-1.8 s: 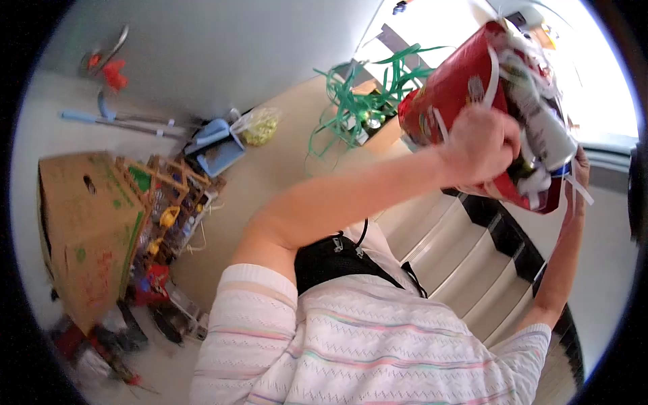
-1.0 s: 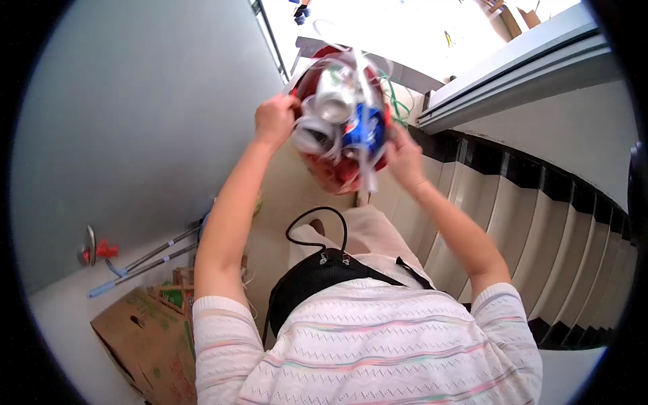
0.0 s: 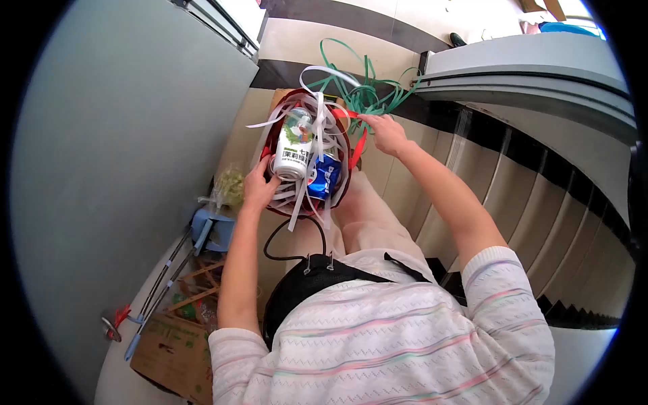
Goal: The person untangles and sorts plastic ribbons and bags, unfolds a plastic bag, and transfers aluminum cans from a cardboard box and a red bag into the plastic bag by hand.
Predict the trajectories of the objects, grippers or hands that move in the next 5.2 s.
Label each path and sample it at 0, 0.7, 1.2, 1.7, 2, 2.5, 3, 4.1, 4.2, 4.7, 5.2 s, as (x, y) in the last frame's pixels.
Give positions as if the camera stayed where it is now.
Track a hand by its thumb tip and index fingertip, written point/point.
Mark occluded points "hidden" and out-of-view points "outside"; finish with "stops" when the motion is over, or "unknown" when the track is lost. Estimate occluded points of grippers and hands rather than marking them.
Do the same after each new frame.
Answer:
red printed gift bag: (307, 154) (306, 155) (306, 155) (307, 155) (306, 156) (315, 146) (405, 96) (407, 71) stops
loose tangle of green strapping: (367, 98) (375, 94) (436, 26) (337, 44) stops
bunch of white plastic straps: (320, 137) (320, 137) (320, 137) (320, 137) (320, 137) (320, 137) (320, 137) (320, 137) (320, 137) (423, 39) (413, 41)
left hand: (280, 175)/(268, 155) (279, 176)/(269, 157) (274, 177)/(266, 157) (277, 178)/(269, 157) (280, 177)/(268, 158) (265, 164)/(272, 150) (376, 102)/(383, 93) (397, 101)/(396, 85) (396, 104)/(394, 88) (371, 146)/(366, 131) (359, 160)/(354, 150)
right hand: (376, 135)/(362, 117) (431, 96)/(427, 91) outside (409, 109)/(411, 94) (326, 170)/(334, 158) (365, 155)/(354, 146) (455, 102)/(443, 95) (451, 124)/(445, 115) (449, 131)/(443, 124) (419, 60)/(423, 54) (418, 69)/(427, 59)

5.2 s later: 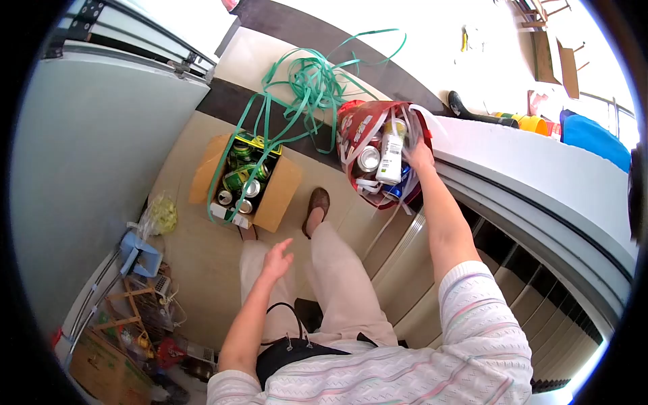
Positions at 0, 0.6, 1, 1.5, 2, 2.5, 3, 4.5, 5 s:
bunch of white plastic straps: (410, 137) (487, 199) (521, 248) (467, 245) (459, 252) (449, 302) (407, 314) (308, 264) (291, 245)
bunch of orange, yellow and tan cords: hidden hidden hidden hidden (392, 178) (392, 178) (392, 178) (432, 187) (470, 278)
left hand: (292, 255)/(290, 239) (369, 186)/(361, 161) (377, 193)/(371, 169) (398, 195)/(394, 187) (430, 291)/(438, 278) (416, 300)/(458, 269) (376, 304)/(384, 294) (302, 275)/(298, 267) (299, 270)/(286, 253)
right hand: (404, 151)/(420, 138) (451, 213)/(451, 209) (478, 258)/(478, 254) (437, 262)/(436, 256) (425, 258)/(422, 250) (440, 300)/(436, 293) (403, 307)/(397, 301) (441, 191)/(438, 182) (481, 284)/(481, 269)

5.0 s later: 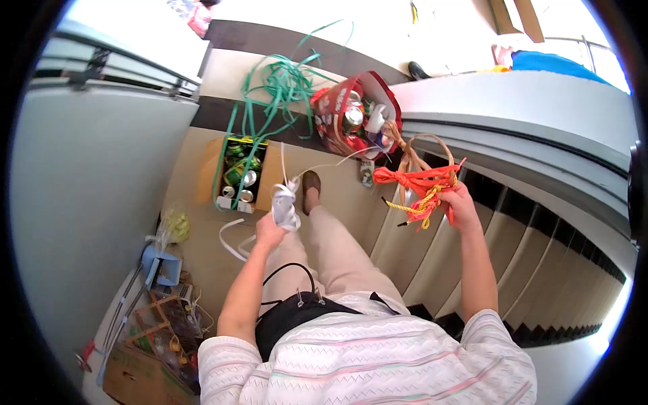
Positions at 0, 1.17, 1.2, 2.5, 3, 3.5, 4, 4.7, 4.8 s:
bunch of white plastic straps: (285, 206) (315, 229) (320, 229) (303, 227) (311, 238) (306, 235) (301, 230) (253, 204) (246, 203)
bunch of orange, yellow and tan cords: (418, 184) (294, 234) (297, 233) (319, 226) (325, 236) (323, 236) (320, 235) (295, 216) (292, 216)
knotted red ribbon bundle: hidden hidden hidden (393, 131) (354, 139) (353, 143) (405, 133) (595, 214) (610, 225)
left hand: (294, 224)/(282, 214) (326, 238)/(316, 230) (329, 238)/(319, 231) (319, 236)/(308, 229) (325, 248)/(315, 241) (323, 246)/(312, 237) (320, 243)/(312, 234) (290, 222)/(279, 207) (286, 219)/(276, 207)
right hand: (439, 195)/(434, 182) (366, 130)/(365, 128) (366, 127)/(365, 125) (405, 142)/(402, 139) (360, 147)/(360, 149) (356, 149)/(356, 151) (410, 141)/(405, 142) (582, 241)/(577, 225) (594, 251)/(589, 233)

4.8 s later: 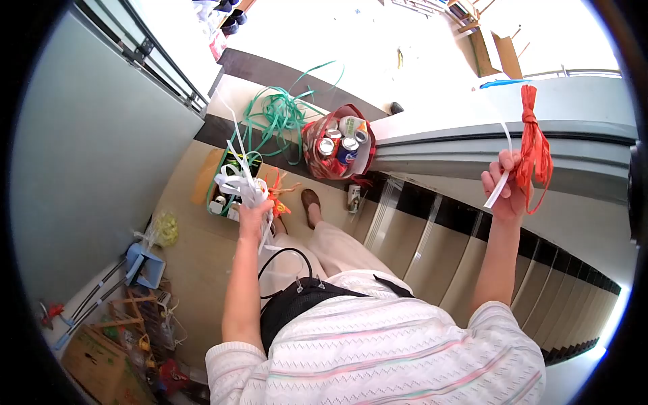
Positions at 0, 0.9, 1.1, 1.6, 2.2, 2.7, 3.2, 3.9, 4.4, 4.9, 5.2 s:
bunch of white plastic straps: (241, 185) (166, 280) (192, 339) outside outside outside outside outside outside outside outside
bunch of orange, yellow and tan cords: (276, 196) hidden hidden outside outside outside hidden hidden hidden outside outside
knotted red ribbon bundle: (533, 147) (251, 268) (242, 294) (251, 381) outside outside outside outside outside outside hidden
left hand: (271, 202)/(264, 193) (211, 244)/(210, 228) (226, 308)/(210, 287) (225, 392)/(201, 394) outside outside outside outside outside outside outside
right hand: (527, 175)/(513, 160) (260, 264)/(263, 269) (254, 284)/(256, 286) (239, 367)/(241, 365) outside outside outside outside outside outside outside

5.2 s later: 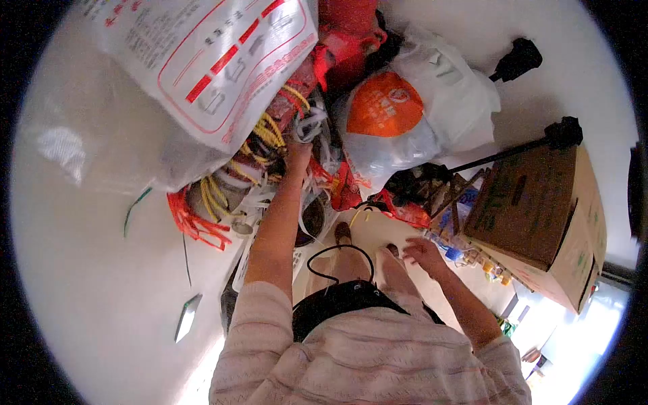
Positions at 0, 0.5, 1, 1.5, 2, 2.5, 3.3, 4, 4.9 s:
bunch of white plastic straps: (309, 124) (321, 115) (299, 178) stops
bunch of orange, yellow and tan cords: (322, 172) (307, 177) (291, 182) stops
white rice sack with red print: (192, 76) (192, 76) (192, 76) (192, 76) (194, 25) (183, 38) (95, 103) (107, 111) (93, 111)
large knotted green strap bundle: hidden hidden hidden hidden hidden hidden (271, 21) (259, 39) outside
left hand: (311, 143)/(295, 135) (323, 113)/(315, 110) (285, 148)/(280, 138) (315, 185)/(311, 162) (227, 96)/(168, 71) (137, 88)/(127, 72) (63, 189)/(61, 202) (72, 185)/(62, 190) (75, 182)/(64, 184)
right hand: (407, 249)/(407, 241) (424, 285)/(422, 280) (438, 276)/(435, 270) (445, 269)/(442, 264) (433, 252)/(430, 249) (416, 239)/(412, 238) (176, 125)/(179, 131) (270, 18)/(251, 7) unknown

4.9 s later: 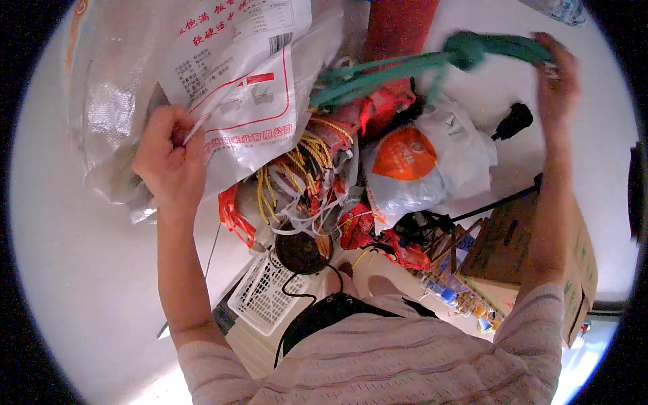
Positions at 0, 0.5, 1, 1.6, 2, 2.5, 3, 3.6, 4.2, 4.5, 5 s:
white rice sack with red print: (218, 86) (220, 87) (221, 85) (253, 74) (281, 75) (290, 99) stops
large knotted green strap bundle: (461, 53) (476, 184) (347, 155) (470, 163) (528, 230) (531, 325) (535, 368) (536, 355) (533, 367) (528, 367) (533, 329)
small knotted green strap bundle: hidden (322, 89) (377, 74) (454, 62) (555, 159) (576, 304) (576, 345) (578, 356) (570, 345) (549, 349) (416, 148)
left hand: (191, 127)/(186, 122) (199, 128)/(189, 123) (192, 137)/(190, 125) (233, 131)/(232, 120) (256, 129)/(252, 118) (428, 274)/(445, 262) (506, 334)/(517, 331) (537, 337)/(554, 324) (534, 335)/(531, 325) (524, 330)/(553, 323) (398, 124)/(392, 118)
right hand: (535, 56)/(537, 35) (469, 73)/(446, 72) (331, 84)/(325, 74) (493, 75)/(487, 71) (574, 165)/(571, 156) (583, 293)/(585, 283) (580, 353)/(584, 343) (587, 332)/(589, 319) (572, 332)/(574, 324) (559, 324)/(558, 318) (565, 266)/(563, 253)

